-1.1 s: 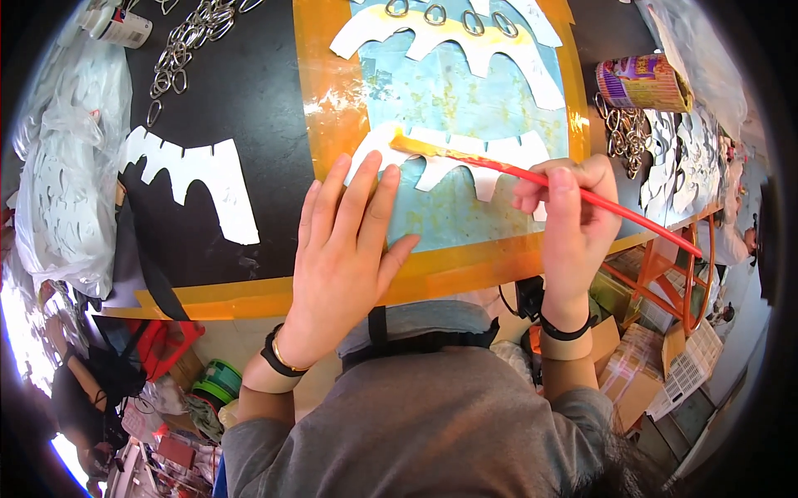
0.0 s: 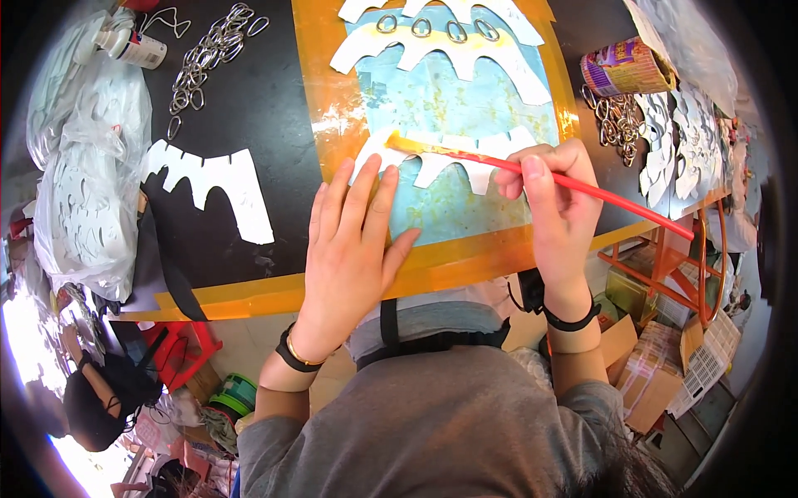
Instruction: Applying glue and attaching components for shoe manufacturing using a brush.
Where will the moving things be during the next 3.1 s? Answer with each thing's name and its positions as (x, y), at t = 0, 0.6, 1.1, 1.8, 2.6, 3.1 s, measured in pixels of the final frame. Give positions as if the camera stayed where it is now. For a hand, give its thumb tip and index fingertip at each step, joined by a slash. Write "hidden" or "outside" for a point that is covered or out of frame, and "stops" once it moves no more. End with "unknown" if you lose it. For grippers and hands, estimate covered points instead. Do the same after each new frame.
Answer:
red-handled glue brush: (544, 174) (569, 174) (551, 165) (568, 177) (567, 188) (584, 192)
right hand: (529, 163)/(527, 166) (565, 163)/(563, 169) (538, 148)/(538, 161) (553, 167)/(555, 170) (537, 175)/(542, 175) (554, 180)/(559, 183)

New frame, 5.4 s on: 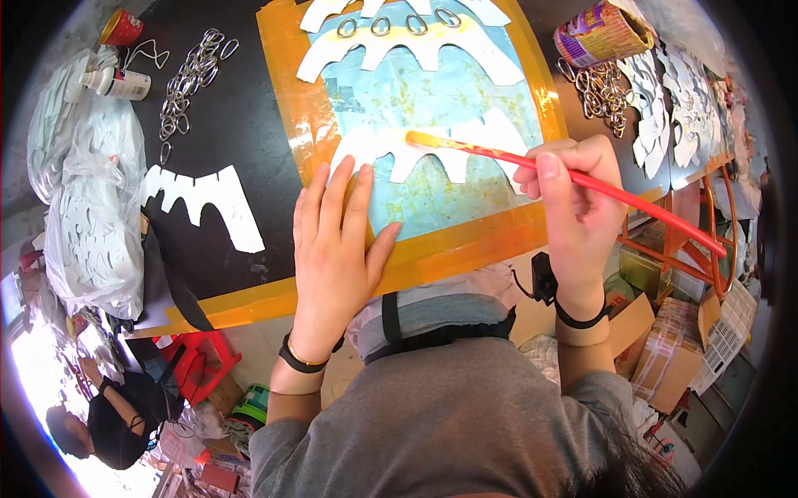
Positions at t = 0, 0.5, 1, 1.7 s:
red-handled glue brush: (574, 176) (542, 165) (554, 158) (567, 171)
right hand: (534, 160)/(535, 163) (494, 156)/(494, 151) (516, 150)/(518, 146) (545, 164)/(546, 164)

